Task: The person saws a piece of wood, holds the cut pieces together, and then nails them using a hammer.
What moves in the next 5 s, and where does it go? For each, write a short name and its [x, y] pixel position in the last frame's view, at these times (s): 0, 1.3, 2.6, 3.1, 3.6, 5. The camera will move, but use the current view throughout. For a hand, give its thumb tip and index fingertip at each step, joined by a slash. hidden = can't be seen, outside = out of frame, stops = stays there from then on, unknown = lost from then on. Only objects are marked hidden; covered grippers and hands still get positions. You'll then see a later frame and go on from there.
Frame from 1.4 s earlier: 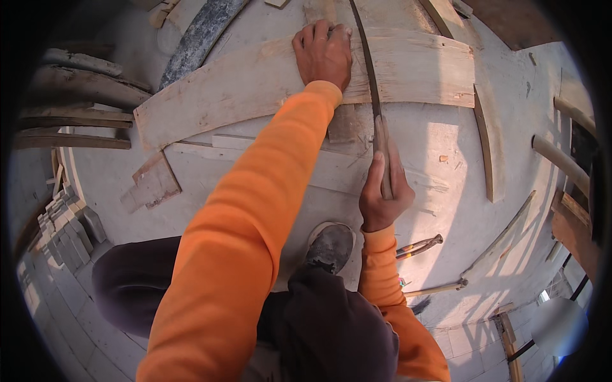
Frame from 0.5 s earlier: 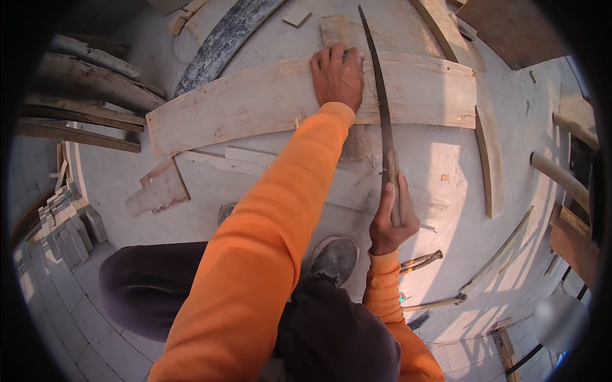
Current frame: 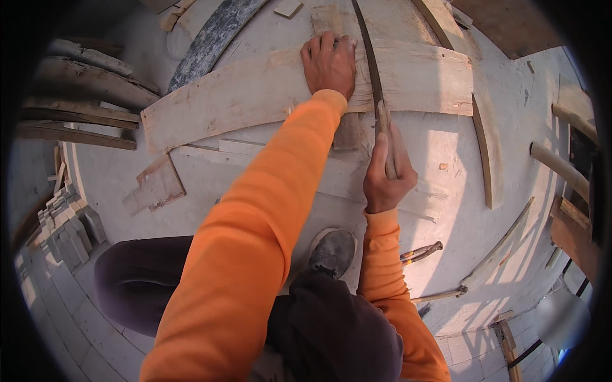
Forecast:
hand saw: [377, 95] [374, 140] [381, 174] [376, 163] [374, 150] [408, 93]
right hand: [381, 142]/[392, 125] [380, 204]/[390, 189] [377, 233]/[386, 220] [379, 231]/[387, 217] [378, 222]/[387, 210] [374, 152]/[386, 136]

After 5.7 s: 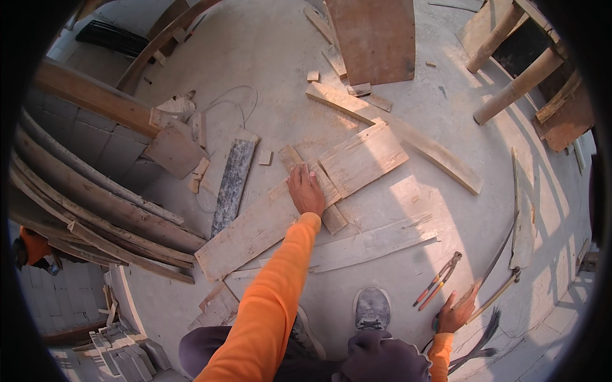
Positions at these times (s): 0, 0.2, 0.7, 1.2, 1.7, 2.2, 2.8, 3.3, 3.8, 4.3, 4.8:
hand saw: [488, 272] [459, 268] stops
long wide plywood plank: [263, 222] [261, 225] [263, 224] [261, 226] [265, 224] [274, 219] [279, 226] [275, 216] [279, 205] [284, 204] [285, 204]
short plywood offcut: [363, 159] [363, 159] [341, 134] [458, 175] [511, 214] stops
narrow whitish board with batten: [344, 251] [344, 251] [344, 251] [344, 251] [344, 251] [344, 251] [344, 251] [344, 251] [318, 262] [329, 263] [323, 271]
left hand: [312, 174]/[304, 164] [308, 177]/[298, 169] [309, 177]/[301, 169] [309, 177]/[299, 168] [244, 229]/[240, 214] [265, 225]/[247, 204] [255, 220]/[249, 222] [250, 206]/[245, 210] [283, 174]/[278, 180] [268, 194]/[267, 188] [282, 262]/[277, 256]
right hand: [459, 293]/[478, 282] [416, 229]/[429, 218] [355, 152]/[360, 148] [479, 196]/[483, 193] [514, 233]/[507, 232] [343, 189]/[350, 182] [358, 200]/[358, 196] [394, 242]/[403, 228] [377, 260]/[368, 231] [391, 258]/[394, 246] [390, 254]/[406, 244]

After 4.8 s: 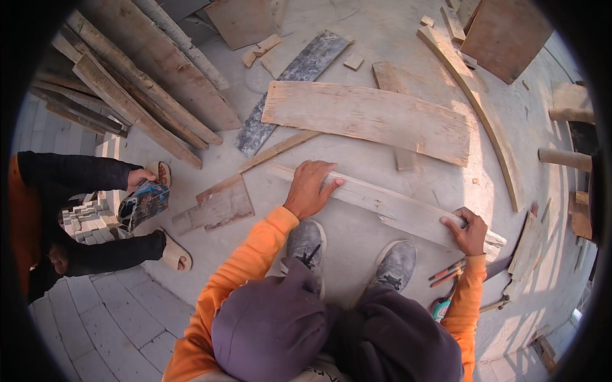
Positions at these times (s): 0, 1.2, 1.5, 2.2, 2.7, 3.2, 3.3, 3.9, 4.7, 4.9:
long wide plywood plank: [371, 115] [396, 134] [393, 179] [382, 219] [385, 217] [393, 217] [393, 217] [404, 203] [441, 231] [450, 260]
narrow whitish board with batten: [382, 204] [370, 201] [366, 216] [371, 206] [375, 198] [386, 200] [386, 199] [409, 192] [449, 212] [451, 232]
left hand: [338, 175]/[332, 167] [286, 165]/[286, 171] [272, 155]/[284, 163] [282, 195]/[286, 184] [276, 196]/[278, 176] [268, 205]/[270, 182] [268, 205]/[270, 183] [297, 198]/[294, 163] [361, 185]/[368, 161] [370, 203]/[378, 186]
right hand: [443, 219]/[456, 218] [493, 176]/[485, 172] [499, 211]/[492, 205] [474, 224]/[472, 223] [478, 208]/[478, 203] [489, 212]/[498, 202] [491, 211]/[500, 202] [517, 214]/[522, 205] [530, 277]/[535, 270] [530, 304]/[536, 299]

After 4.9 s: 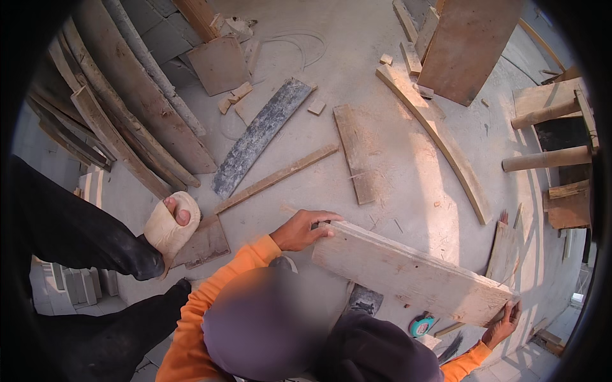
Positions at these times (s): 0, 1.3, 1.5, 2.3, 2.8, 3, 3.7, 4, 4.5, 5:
long wide plywood plank: [413, 277] [467, 329] [463, 326] [400, 245] [411, 249] [417, 247] [391, 251] [386, 262] [381, 257] [381, 255]
narrow whitish board with batten: [421, 255] [478, 312] [475, 308] [411, 224] [421, 232] [420, 235] [397, 225] [394, 233] [387, 232] [389, 236]
left hand: [334, 235]/[341, 220] [345, 267]/[348, 256] [343, 260]/[345, 249] [274, 209]/[271, 197] [258, 220]/[257, 201] [254, 226]/[252, 206] [310, 233]/[297, 208] [305, 240]/[302, 224] [296, 223]/[294, 213] [285, 225]/[280, 216]
right hand: [513, 304]/[519, 298] [535, 347]/[548, 339] [534, 344]/[547, 337] [488, 246]/[490, 241] [501, 251]/[502, 243] [504, 251]/[504, 239] [505, 258]/[502, 251] [500, 265]/[497, 258] [497, 263]/[493, 258] [501, 269]/[499, 261]

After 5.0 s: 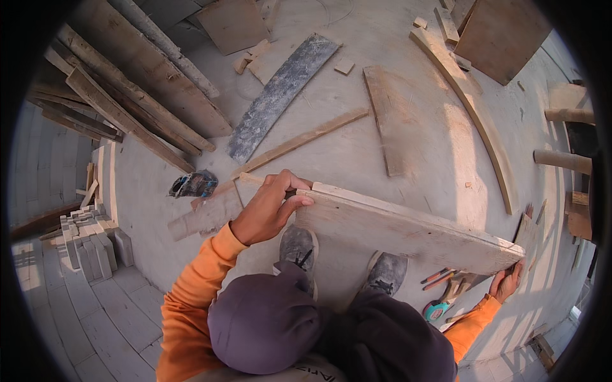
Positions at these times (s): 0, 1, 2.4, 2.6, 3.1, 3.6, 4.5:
long wide plywood plank: [406, 235] [412, 228] [411, 238] [406, 237] [397, 223] [392, 221] [401, 223]
narrow whitish board with batten: [416, 215] [417, 209] [415, 228] [410, 227] [399, 191] [394, 189] [408, 201]
left hand: [305, 201]/[301, 190] [246, 204]/[242, 198] [291, 213]/[294, 196] [290, 212]/[294, 196] [290, 184]/[288, 170] [287, 178]/[287, 171] [259, 183]/[262, 170]
right hand: [519, 262]/[519, 253] [528, 235]/[527, 223] [546, 278]/[551, 257] [544, 280]/[550, 260] [534, 240]/[528, 228] [518, 225]/[513, 219] [515, 238]/[513, 224]

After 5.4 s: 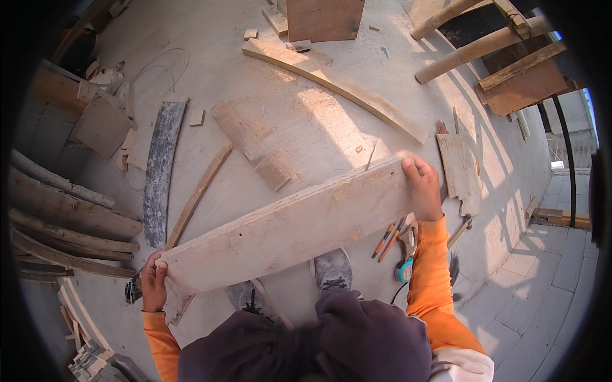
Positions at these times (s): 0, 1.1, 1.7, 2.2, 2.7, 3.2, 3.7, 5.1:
long wide plywood plank: [292, 231] [261, 231] [263, 242] [233, 241] [288, 105] [319, 138] [309, 152] [304, 183]
narrow whitish board with batten: [287, 202] [254, 206] [255, 215] [228, 221] [265, 202] [295, 187] [319, 176] hidden
left hand: [164, 261]/[166, 252] [132, 264]/[127, 251] [132, 273]/[125, 259] [121, 260]/[111, 241] unknown
right hand: [405, 159]/[396, 155] [412, 142]/[418, 120] [397, 162]/[396, 159] [335, 221]/[326, 188] [327, 137]/[322, 132] [340, 136]/[343, 138] [330, 146]/[337, 152] [294, 206]/[303, 196]

